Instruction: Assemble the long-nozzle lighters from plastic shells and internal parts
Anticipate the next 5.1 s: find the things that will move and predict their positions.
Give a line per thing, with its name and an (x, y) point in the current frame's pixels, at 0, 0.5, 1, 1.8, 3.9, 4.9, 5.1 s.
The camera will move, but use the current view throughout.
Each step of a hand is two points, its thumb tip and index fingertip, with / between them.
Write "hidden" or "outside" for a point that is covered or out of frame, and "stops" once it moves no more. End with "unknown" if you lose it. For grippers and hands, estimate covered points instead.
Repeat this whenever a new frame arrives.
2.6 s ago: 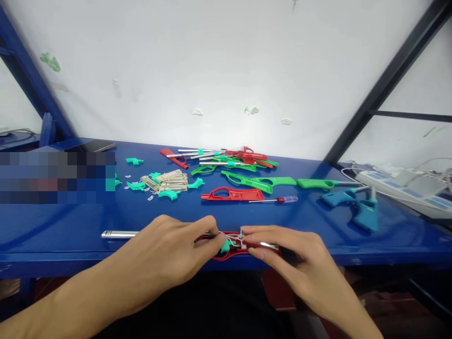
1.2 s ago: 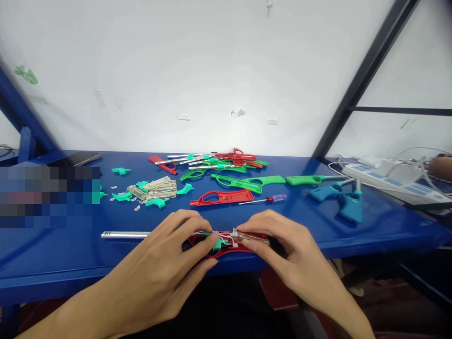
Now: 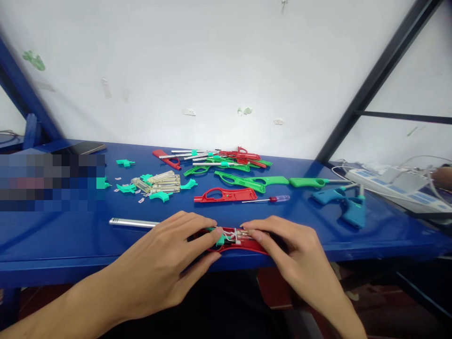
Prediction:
red long-nozzle lighter body: (219, 236) (219, 236) (219, 237) (219, 236) (201, 230) hidden hidden
red plastic shell cover: (227, 196) (227, 196) (227, 196) (227, 196) (227, 196) (232, 166) (220, 188)
left hand: (215, 249)/(228, 242) (216, 249)/(227, 244) (216, 250)/(226, 243) (217, 251)/(227, 243) (162, 219)/(182, 218) unknown
right hand: (255, 230)/(242, 230) (254, 239)/(240, 233) (253, 245)/(237, 239) (251, 244)/(236, 239) (246, 243)/(242, 219) (248, 188)/(229, 167) (225, 202)/(220, 182)

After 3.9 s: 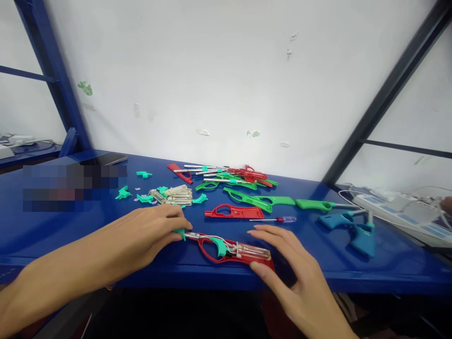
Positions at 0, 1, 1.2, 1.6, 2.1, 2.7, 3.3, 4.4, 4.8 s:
red long-nozzle lighter body: (210, 244) hidden hidden (207, 235) stops
red plastic shell cover: (236, 213) (244, 185) (232, 205) (228, 233) stops
right hand: (255, 261)/(251, 237) (257, 206)/(241, 185) (236, 218)/(232, 198) (235, 238)/(225, 227) (232, 243)/(224, 230) (230, 242)/(222, 228) (229, 244)/(221, 229) (233, 235)/(219, 223) (233, 233)/(221, 223)

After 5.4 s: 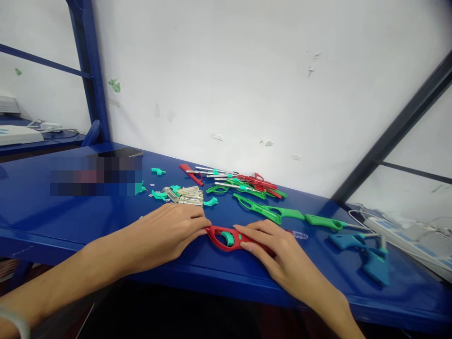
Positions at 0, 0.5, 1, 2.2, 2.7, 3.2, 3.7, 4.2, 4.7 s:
red long-nozzle lighter body: (219, 237) (216, 236) (216, 235) (215, 236) (216, 237) (222, 232) (228, 232) (225, 228) (226, 229)
left hand: (204, 228)/(208, 234) (199, 227)/(207, 232) (197, 226)/(206, 230) (198, 227)/(201, 234) (188, 228)/(199, 239) (190, 228)/(222, 226) (193, 229)/(228, 232) (198, 228)/(229, 230) (212, 235)/(227, 234)
right hand: (244, 243)/(231, 227) (242, 242)/(229, 228) (241, 241)/(230, 228) (239, 244)/(229, 227) (239, 247)/(232, 231) (246, 247)/(241, 226) (252, 245)/(243, 234) (253, 248)/(247, 231) (248, 251)/(245, 233)

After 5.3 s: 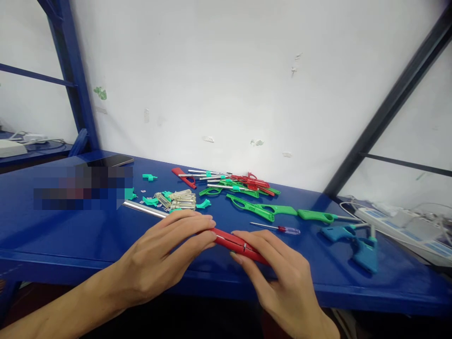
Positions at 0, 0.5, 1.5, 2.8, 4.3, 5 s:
red long-nozzle lighter body: (217, 236) (217, 237) (213, 239) (218, 230) (217, 245) (242, 221)
red plastic shell cover: (230, 245) (230, 246) (228, 254) (236, 237) (237, 252) (256, 240)
left hand: (196, 242)/(215, 238) (195, 243)/(213, 239) (184, 237)/(216, 247) (197, 228)/(204, 220) (201, 243)/(215, 240) (202, 235)/(223, 230)
right hand: (238, 255)/(233, 238) (242, 256)/(236, 237) (244, 265)/(236, 243) (259, 248)/(250, 236) (256, 254)/(242, 241) (257, 253)/(251, 216)

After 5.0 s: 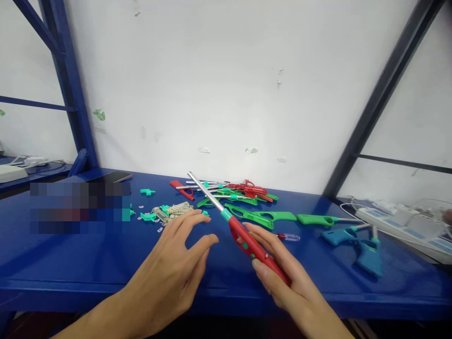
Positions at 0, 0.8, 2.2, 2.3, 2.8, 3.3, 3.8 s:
red long-nozzle lighter body: (239, 231) (178, 210) (209, 230) (209, 230) (214, 227) (212, 228) (210, 228)
red plastic shell cover: (254, 250) (190, 240) (223, 250) (223, 250) (224, 251) (222, 254) (222, 256)
left hand: (200, 249)/(220, 241) (188, 210)/(190, 223) (205, 224)/(216, 238) (205, 225)/(217, 237) (158, 230)/(163, 233) (159, 226)/(158, 231) (165, 221)/(163, 230)
right hand: (256, 263)/(247, 225) (189, 265)/(175, 266) (213, 253)/(194, 247) (212, 256)/(194, 250) (212, 259)/(206, 234) (209, 264)/(206, 233) (222, 239)/(202, 237)

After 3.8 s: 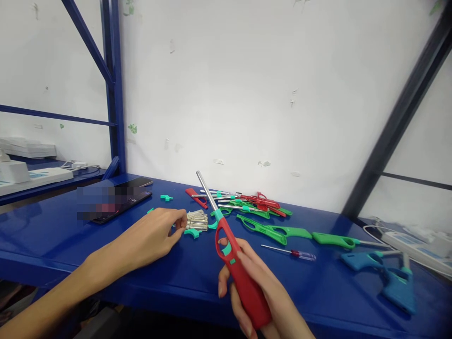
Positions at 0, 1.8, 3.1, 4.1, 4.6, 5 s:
red long-nozzle lighter body: (226, 235) (232, 229) (254, 233) hidden hidden (245, 276)
red plastic shell cover: (237, 264) (237, 247) (262, 244) hidden hidden (259, 272)
left hand: (184, 226)/(181, 234) (198, 233)/(202, 242) (203, 241)/(201, 255) (202, 242)/(203, 241) (206, 241)/(210, 241) (210, 266)/(220, 269)
right hand: (237, 246)/(217, 244) (237, 244)/(234, 227) (264, 243)/(264, 226) unknown

